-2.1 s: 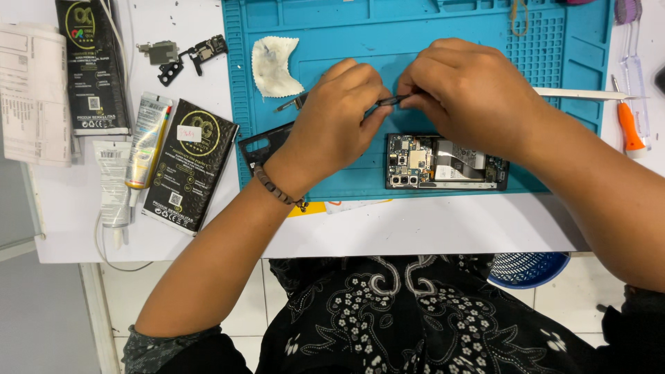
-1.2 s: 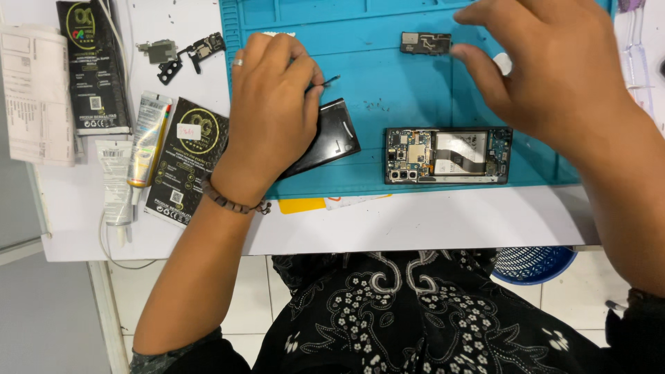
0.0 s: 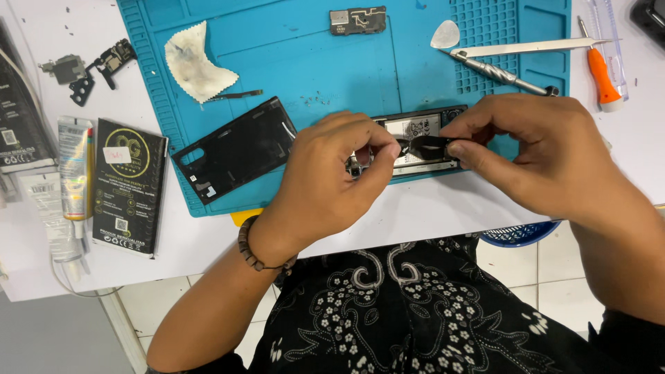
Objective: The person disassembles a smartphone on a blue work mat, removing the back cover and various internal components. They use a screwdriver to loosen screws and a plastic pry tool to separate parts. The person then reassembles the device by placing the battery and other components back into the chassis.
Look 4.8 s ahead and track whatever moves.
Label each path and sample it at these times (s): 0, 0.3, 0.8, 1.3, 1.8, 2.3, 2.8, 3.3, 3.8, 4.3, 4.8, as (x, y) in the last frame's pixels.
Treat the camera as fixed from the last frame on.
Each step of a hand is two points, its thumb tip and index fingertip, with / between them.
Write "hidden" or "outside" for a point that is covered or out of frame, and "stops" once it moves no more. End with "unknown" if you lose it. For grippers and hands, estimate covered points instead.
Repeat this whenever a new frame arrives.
opened smartphone chassis: (410, 143) (410, 143) (410, 143) (410, 143) (410, 143) (410, 143) (410, 142) (425, 137) (423, 153) stops
wide black flex cable: (428, 146) (415, 140) (401, 134) (404, 135) (406, 136) (404, 138) (424, 131) stops
left hand: (397, 151)/(393, 164) (387, 136)/(377, 161) (332, 145)/(350, 138) (350, 143)/(363, 140) (354, 143)/(366, 138) (362, 139)/(365, 141) (404, 189)/(387, 129) (419, 173)/(408, 110) (439, 179)/(426, 104) (429, 142)/(418, 123) (423, 132)/(419, 126)
right hand: (453, 146)/(446, 135) (403, 153)/(401, 140) (386, 141)/(385, 135) (384, 143)/(382, 136) (391, 144)/(384, 137) (392, 143)/(386, 139) (474, 130)/(485, 95) (464, 144)/(478, 75) (456, 146)/(451, 82) (447, 153)/(441, 93) (441, 154)/(438, 94)

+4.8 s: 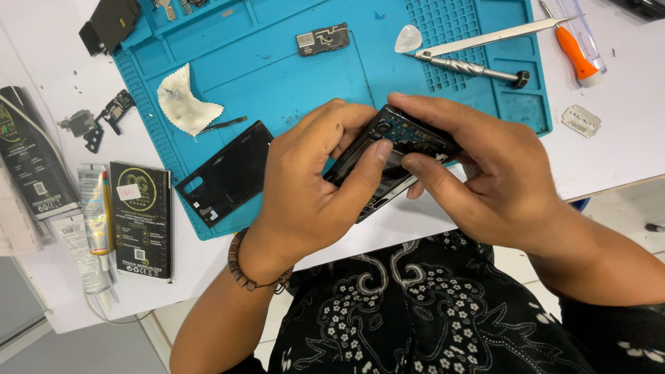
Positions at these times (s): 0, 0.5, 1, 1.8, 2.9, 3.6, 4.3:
opened smartphone chassis: (390, 163) (388, 164) (416, 146) (412, 146) (385, 154) stops
narrow black flex cable: (226, 124) (226, 124) (226, 124) (221, 127) (392, 128) (387, 130) (372, 135)
left hand: (383, 143)/(380, 136) (384, 141)/(371, 148) (320, 155)/(313, 89) (209, 127)/(209, 132) (351, 148)/(362, 138) (369, 138)/(364, 156) (346, 145)/(344, 154)
right hand: (411, 159)/(398, 103) (408, 160)/(401, 105) (443, 143)/(458, 78) (435, 183)/(460, 87) (433, 128)/(429, 119) (403, 134)/(392, 133) (389, 143)/(374, 143)

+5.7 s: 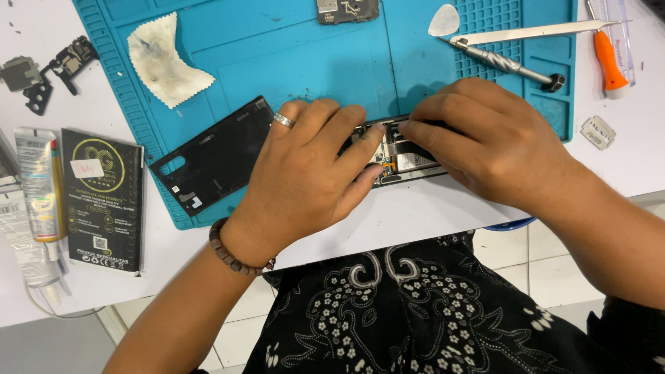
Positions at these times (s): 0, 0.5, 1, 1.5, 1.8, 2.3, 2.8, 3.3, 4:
opened smartphone chassis: (403, 151) (403, 151) (403, 151) (413, 142) (384, 116) (379, 131) (374, 126) (378, 131) (370, 143)
narrow black flex cable: (400, 125) (397, 125) (425, 113) hidden hidden hidden hidden hidden hidden
left hand: (380, 162)/(376, 130) (400, 177)/(373, 134) (403, 183)/(393, 114) (400, 190)/(382, 118) (390, 172)/(337, 92) (357, 93)/(361, 71) (357, 86)/(355, 87) (357, 89)/(349, 111) (342, 98)/(350, 102)
right hand: (409, 130)/(405, 124) (413, 128)/(404, 123) (448, 128)/(451, 102) (471, 141)/(504, 43) (438, 95)/(420, 52) (398, 100)/(382, 34) (397, 105)/(378, 37) (401, 117)/(383, 44) (412, 125)/(384, 54)

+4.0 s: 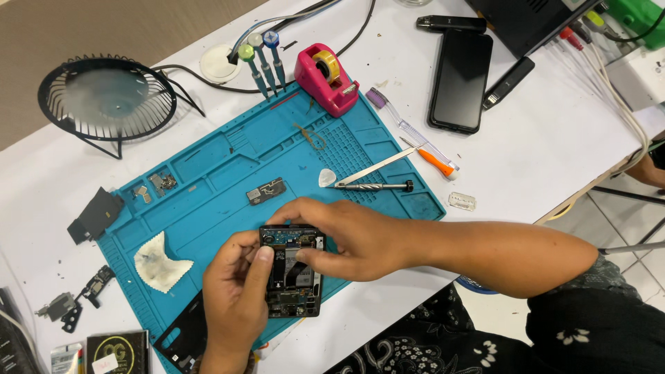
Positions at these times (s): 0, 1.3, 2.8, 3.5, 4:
opened smartphone chassis: (292, 271) (332, 268) (323, 253) (331, 263) (342, 250)
left hand: (265, 250)/(274, 249) (310, 270)/(320, 256) (290, 255)/(303, 241) (284, 273)/(297, 249) (38, 321)/(27, 295)
right hand: (303, 256)/(274, 224) (344, 230)/(344, 234) (355, 220)/(339, 213) (362, 278)/(329, 229) (367, 274)/(336, 221)

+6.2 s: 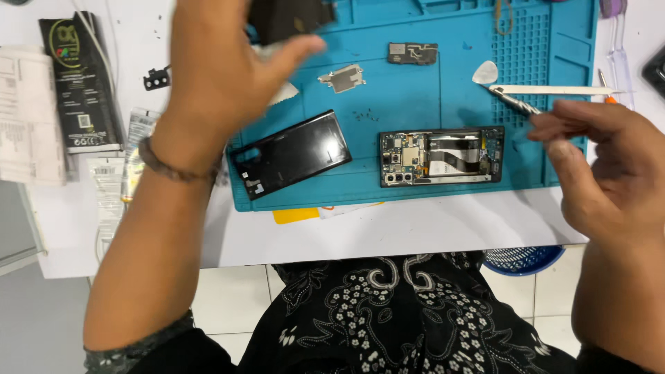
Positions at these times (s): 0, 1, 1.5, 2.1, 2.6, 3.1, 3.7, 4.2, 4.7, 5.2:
black wireless charging coil sheet: (289, 18) (451, 157) (447, 158) (446, 159) (449, 152) (445, 152) (440, 150) (433, 150) stops
left hand: (324, 31)/outside (408, 194)/(402, 178) (418, 194)/(413, 177) (424, 186)/(419, 170) (427, 209)/(412, 169) (399, 184)/(393, 163) (392, 141)/(401, 146) (398, 138)/(403, 142) (392, 136)/(402, 137) (389, 139)/(401, 146)
right hand: (552, 137)/(560, 105) (471, 158)/(478, 136) (464, 160)/(472, 135) (464, 160)/(473, 137) (478, 150)/(487, 133) (457, 157)/(478, 121) (435, 167)/(425, 166) (429, 163)/(419, 164) (433, 168)/(419, 164) (434, 168)/(430, 166)

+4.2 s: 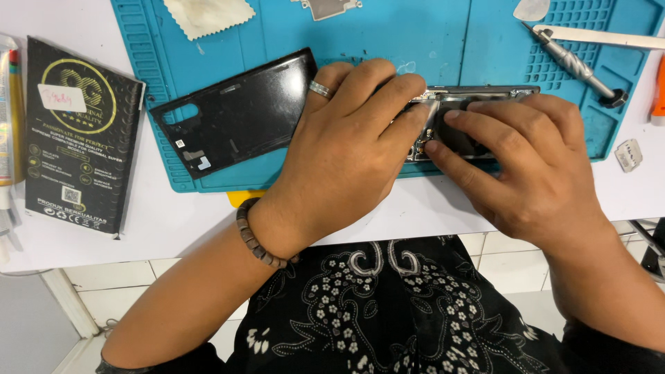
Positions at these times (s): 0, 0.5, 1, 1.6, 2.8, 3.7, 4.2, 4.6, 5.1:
black wireless charging coil sheet: (453, 125) (451, 118) (456, 123) (450, 124) (455, 121) (470, 176) (478, 176) (475, 172) (468, 124)
left hand: (412, 107)/(416, 112) (405, 103)/(416, 105) (397, 107)/(412, 118) (396, 112)/(411, 115) (393, 111)/(402, 124) (466, 174)/(480, 143) (466, 188)/(479, 176) (448, 191)/(449, 163) (408, 173)/(415, 174)
right hand: (442, 140)/(430, 142) (447, 148)/(428, 141) (451, 150)/(445, 145) (445, 148)/(428, 150) (434, 140)/(431, 145) (494, 177)/(494, 147) (491, 173)/(496, 150) (509, 169)/(518, 152) (459, 151)/(446, 152)

